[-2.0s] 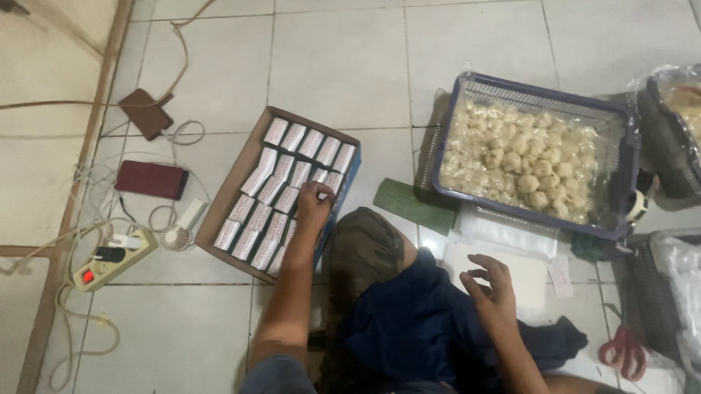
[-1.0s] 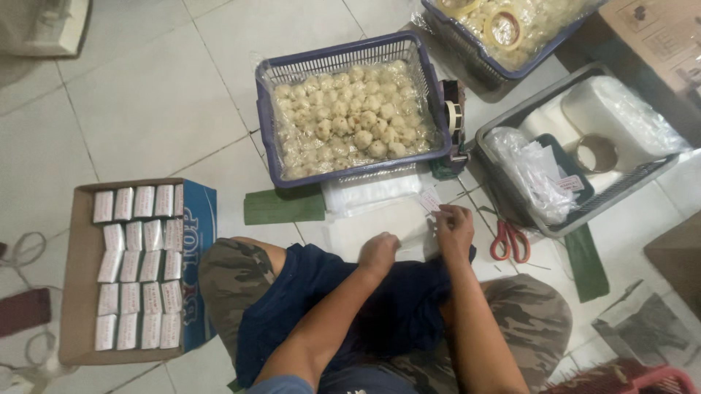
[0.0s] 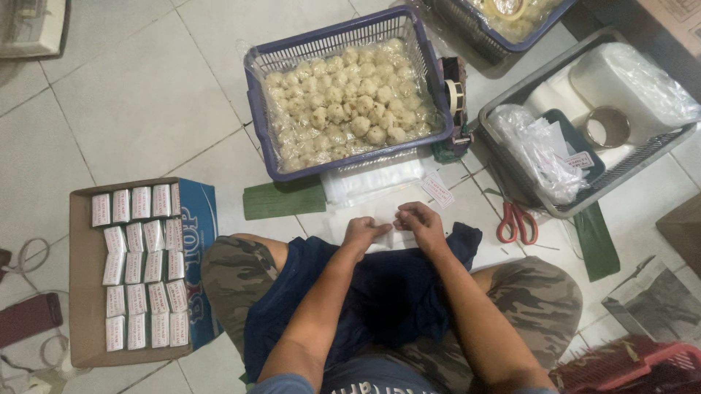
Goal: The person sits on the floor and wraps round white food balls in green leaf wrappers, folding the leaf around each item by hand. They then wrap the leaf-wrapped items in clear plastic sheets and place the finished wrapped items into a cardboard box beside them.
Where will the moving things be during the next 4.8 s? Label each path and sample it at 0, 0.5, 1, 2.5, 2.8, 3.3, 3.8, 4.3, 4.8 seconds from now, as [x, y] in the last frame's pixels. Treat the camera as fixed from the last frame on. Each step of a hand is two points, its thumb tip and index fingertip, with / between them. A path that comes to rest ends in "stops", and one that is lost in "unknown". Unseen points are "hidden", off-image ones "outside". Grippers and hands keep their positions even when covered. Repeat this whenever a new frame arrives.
translucent white wrapping sheet: [380, 222] [378, 222] [294, 170] [353, 205] [369, 242] [356, 226] [361, 220] [352, 225] [360, 229]
round white food ball: hidden hidden hidden [374, 203] [371, 228] [359, 221] [360, 219] [356, 223] [372, 229]
left hand: [390, 225]/[383, 231] [385, 232]/[374, 236] [283, 163]/[269, 163] [361, 213]/[366, 201] [358, 222]/[353, 191] [363, 225]/[348, 197] [372, 231]/[366, 202] [360, 222]/[350, 209] [259, 201]/[260, 191]
right hand: [403, 214]/[400, 209] [396, 220]/[398, 208] [393, 226]/[407, 203] [367, 218]/[379, 188] [364, 242]/[378, 215] [365, 231]/[370, 218] [363, 239]/[372, 220] [365, 235]/[370, 219] [377, 236]/[374, 220]

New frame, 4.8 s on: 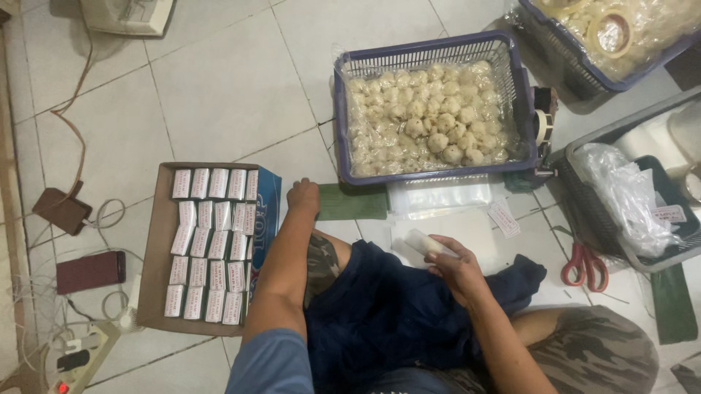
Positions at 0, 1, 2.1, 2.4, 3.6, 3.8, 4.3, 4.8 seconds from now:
translucent white wrapping sheet: [427, 245] [403, 245] hidden hidden hidden hidden hidden hidden
round white food ball: [427, 245] [403, 245] hidden hidden hidden hidden hidden hidden
green leaf wrapper: [350, 201] [393, 287] [473, 261] [465, 261] [465, 194] [465, 199] [470, 253] [467, 269]
clear plastic sheet: hidden hidden hidden hidden [414, 203] [403, 206] [406, 234] [420, 238]
left hand: [314, 198]/[316, 188] [383, 216]/[401, 224] [425, 242]/[415, 209] [419, 243]/[411, 208] [384, 199]/[384, 198] [374, 203]/[372, 204] [397, 223]/[406, 222] [424, 242]/[418, 223]
right hand: [432, 254]/[430, 237] [420, 247]/[418, 233] [423, 252]/[439, 227] [426, 248]/[433, 233] [446, 205]/[454, 188] [447, 202]/[457, 185] [438, 234]/[444, 225] [436, 242]/[437, 241]

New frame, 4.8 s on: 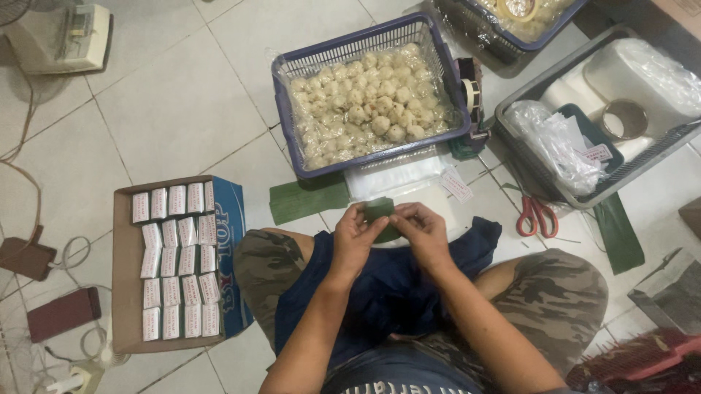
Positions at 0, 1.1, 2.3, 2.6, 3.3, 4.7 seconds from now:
green leaf wrapper: [381, 218] [378, 220] [367, 230] [373, 219] [399, 217] [379, 239]
clear plastic sheet: [380, 218] [376, 222] [369, 230] [375, 221] [398, 221] [386, 237]
white label with red print: [456, 184] [453, 186] [375, 235] [384, 222] hidden [383, 232]
left hand: [384, 220]/[376, 204] [377, 216]/[375, 203] [378, 227]/[370, 204] [378, 229]/[372, 201] [387, 213]/[388, 210] [383, 250]/[373, 226]
right hand: [395, 218]/[397, 217] [461, 188]/[461, 183] [390, 228]/[387, 214] [381, 243]/[386, 209] [478, 140]/[478, 143] [400, 243]/[392, 222]

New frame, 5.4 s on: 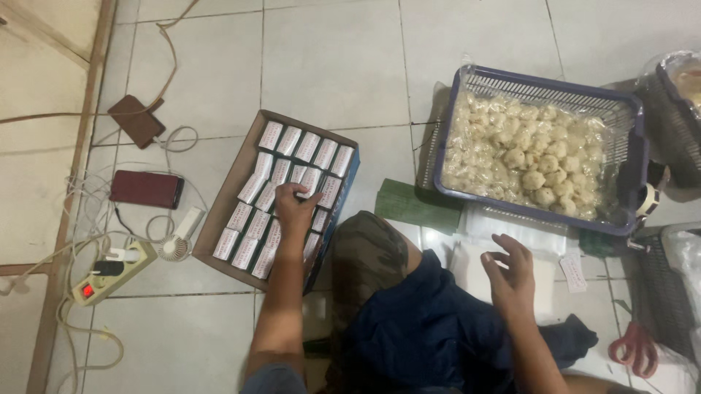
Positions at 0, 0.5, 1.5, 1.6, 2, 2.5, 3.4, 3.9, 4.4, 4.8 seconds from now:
translucent white wrapping sheet: [498, 274] [498, 274] [498, 274] [496, 269] [510, 280] [517, 97] [473, 110] [522, 231] [565, 299] [563, 289]
round white food ball: hidden hidden hidden hidden hidden hidden hidden [500, 230] [515, 273] [511, 270]
left hand: [321, 194]/[304, 192] [420, 220]/[415, 207] [479, 289]/[465, 284] [478, 289]/[461, 283] [459, 261]/[455, 258] [485, 127]/[503, 117] [451, 156]/[449, 156] [498, 231]/[495, 215] [501, 270]/[511, 267] [516, 265]/[508, 228]
right hand: [484, 258]/[498, 238] [559, 246]/[556, 237] [596, 246]/[589, 238] [591, 251]/[583, 242] [494, 288]/[492, 286] [498, 280]/[501, 275] [496, 282]/[497, 276] [512, 263]/[549, 239] [516, 282]/[520, 268] [520, 285]/[512, 268]

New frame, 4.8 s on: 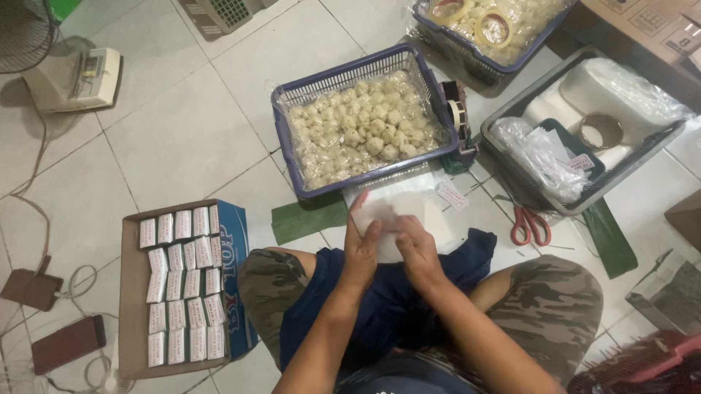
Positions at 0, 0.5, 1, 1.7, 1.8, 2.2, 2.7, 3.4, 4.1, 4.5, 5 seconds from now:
green leaf wrapper: [310, 218] [310, 218] [310, 218] [322, 219] [321, 219] [335, 237] [392, 222] [389, 220] [384, 233] [403, 204] [402, 197]
clear plastic sheet: hidden hidden hidden hidden hidden hidden hidden hidden [382, 190] [382, 190] [369, 196]
left hand: [376, 222]/[366, 195] [386, 235]/[380, 206] [376, 229]/[371, 223] [288, 224]/[287, 216] [284, 220]/[282, 214] [324, 229]/[329, 220] [359, 222]/[385, 207] [385, 235]/[379, 206] [386, 234]/[374, 223] [367, 203]/[350, 205] [343, 208]/[343, 208]
right hand: [396, 234]/[387, 224] [382, 244]/[391, 215] [382, 246]/[387, 223] [392, 242]/[393, 230] [395, 241]/[395, 229] [399, 237]/[398, 220] [391, 238]/[395, 223] [390, 243]/[397, 217] [393, 241]/[399, 228] [407, 209]/[413, 192] [404, 203]/[409, 190]

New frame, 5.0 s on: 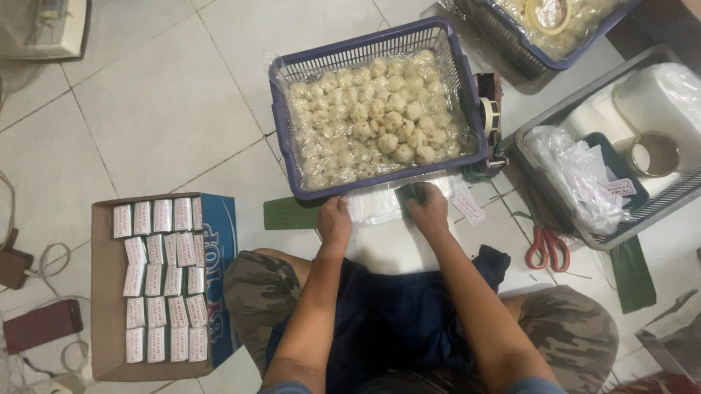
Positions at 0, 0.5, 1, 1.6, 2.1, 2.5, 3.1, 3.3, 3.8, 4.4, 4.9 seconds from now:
green leaf wrapper: [410, 197] [407, 209] [381, 260] [373, 280] [365, 259] [366, 256] [373, 255] [367, 256] [363, 274] [346, 281] [360, 285]
clear plastic sheet: [376, 205] [344, 231] [375, 289] [374, 311] [368, 278] [374, 268] [384, 267] [374, 272] [360, 305] [335, 329] [350, 334]
white label with red print: [468, 206] [468, 206] [468, 206] [468, 206] [468, 206] [468, 206] [468, 202] [473, 207] [393, 276] [358, 296] [369, 296]
left hand: [343, 199]/[343, 199] [337, 213]/[333, 213] [372, 251]/[374, 227] [386, 266]/[383, 240] [373, 249]/[366, 229] [371, 247]/[365, 227] [378, 246]/[368, 227] [374, 247]/[365, 228] [373, 262]/[363, 234] [370, 255]/[357, 235] [381, 261]/[374, 238]
right hand: [411, 200]/[418, 186] [414, 206]/[412, 195] [391, 255]/[397, 242] [390, 272]/[394, 248] [417, 232]/[415, 227] [459, 209]/[466, 203] [470, 202]/[471, 198] [474, 198]/[474, 194] [402, 255]/[404, 240] [383, 276]/[385, 252] [384, 282]/[396, 253]

